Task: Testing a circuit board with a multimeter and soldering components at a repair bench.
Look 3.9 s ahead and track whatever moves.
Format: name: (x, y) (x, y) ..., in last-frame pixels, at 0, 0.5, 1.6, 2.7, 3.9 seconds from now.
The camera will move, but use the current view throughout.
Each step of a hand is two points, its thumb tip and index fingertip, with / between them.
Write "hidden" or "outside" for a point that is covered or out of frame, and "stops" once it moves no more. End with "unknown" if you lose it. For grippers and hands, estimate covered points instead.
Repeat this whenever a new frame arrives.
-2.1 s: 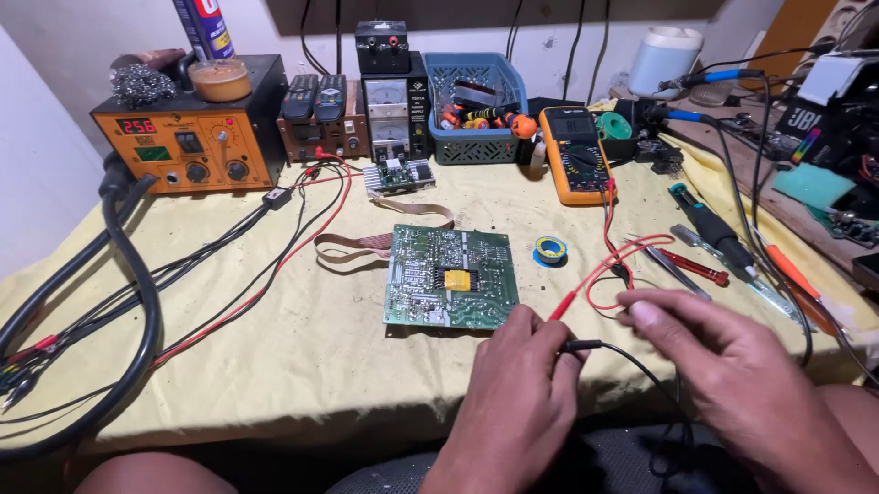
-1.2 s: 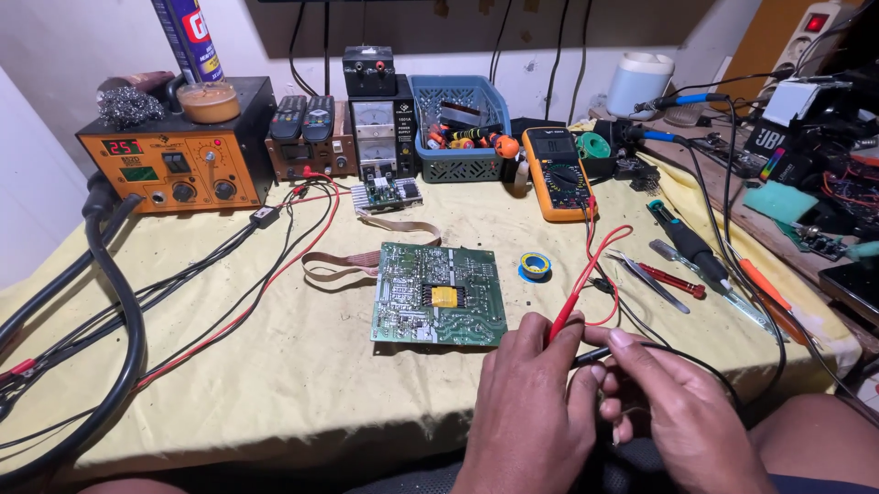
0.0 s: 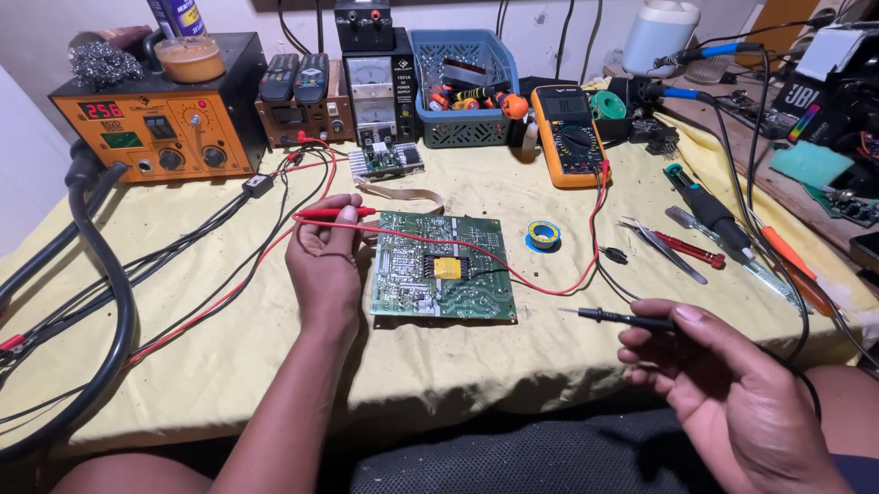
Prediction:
black multimeter probe: (625, 318) (548, 218) (450, 222) (440, 223) (441, 224)
left hand: (352, 208)/(348, 199) (349, 214)/(346, 206) (362, 218)/(364, 214) stops
right hand: (687, 316)/(638, 311) (581, 218)/(549, 205) (458, 223)/(442, 210) (450, 225)/(431, 212) (450, 226)/(433, 214)

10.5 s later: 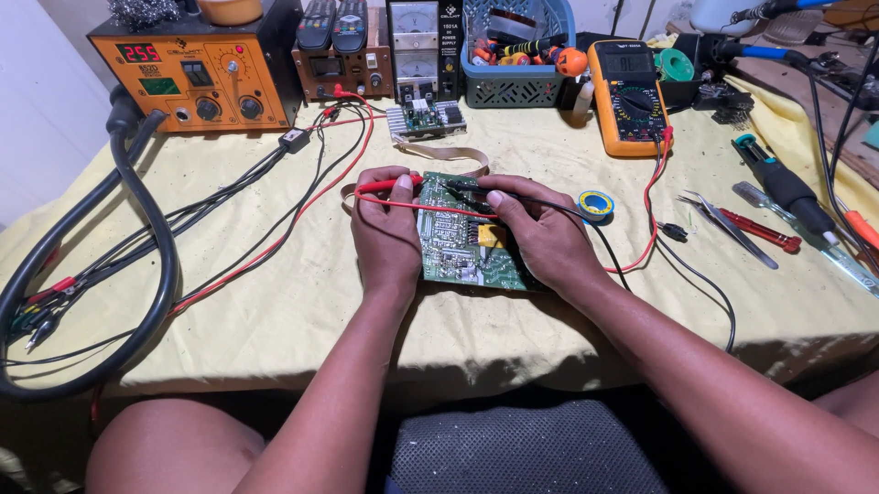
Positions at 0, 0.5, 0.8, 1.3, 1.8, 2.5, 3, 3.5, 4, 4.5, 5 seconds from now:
red multimeter probe: (391, 184) (391, 183) (391, 184) (391, 183) (387, 184) (373, 240) (388, 261) (432, 280) (439, 285) stops
black multimeter probe: (485, 191) (484, 190) (484, 191) (484, 190) (521, 194) (557, 221) (554, 224) (552, 224) (521, 208) (496, 206) (493, 206)
left hand: (402, 180)/(405, 174) (402, 178)/(406, 173) (403, 177)/(404, 174) (403, 180)/(404, 174) (398, 178)/(402, 173) (387, 227)/(385, 220) (395, 255)/(408, 256) (457, 282)/(451, 268) (458, 286)/(456, 272) stops
right hand: (495, 194)/(477, 177) (496, 194)/(476, 177) (496, 194)/(476, 177) (494, 194)/(476, 175) (537, 204)/(518, 182) (565, 232)/(557, 203) (565, 233)/(549, 219) (565, 234)/(548, 220) (539, 203)/(524, 200) (505, 203)/(486, 195) (503, 201)/(484, 189)

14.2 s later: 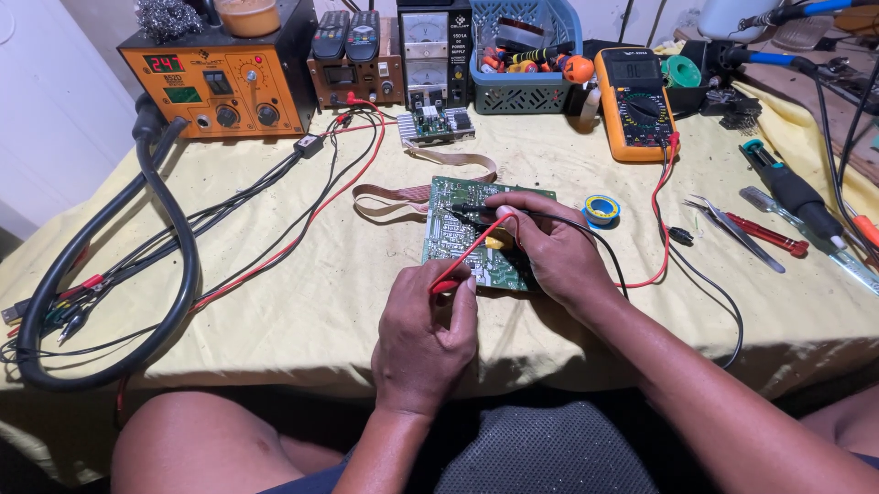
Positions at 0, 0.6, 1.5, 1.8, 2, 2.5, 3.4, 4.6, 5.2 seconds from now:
red multimeter probe: (446, 285) (446, 285) (447, 284) (448, 284) (447, 285) (446, 286) (446, 285) (447, 284) (498, 272)
black multimeter probe: (488, 210) (488, 209) (489, 208) (489, 208) (488, 209) (487, 209) (487, 210) (529, 181) (675, 266)
left hand: (468, 282)/(466, 274) (468, 283)/(466, 273) (466, 282)/(466, 271) (467, 282)/(467, 275) (467, 282)/(467, 274) (467, 282)/(467, 275) (467, 282)/(467, 274) (468, 283)/(466, 270) (529, 288)/(514, 221)
right hand: (500, 211)/(486, 204) (503, 211)/(487, 205) (501, 210)/(487, 205) (502, 211)/(488, 206) (503, 211)/(487, 205) (502, 211)/(486, 204) (503, 212)/(487, 206) (539, 189)/(525, 172) (724, 231)/(691, 248)

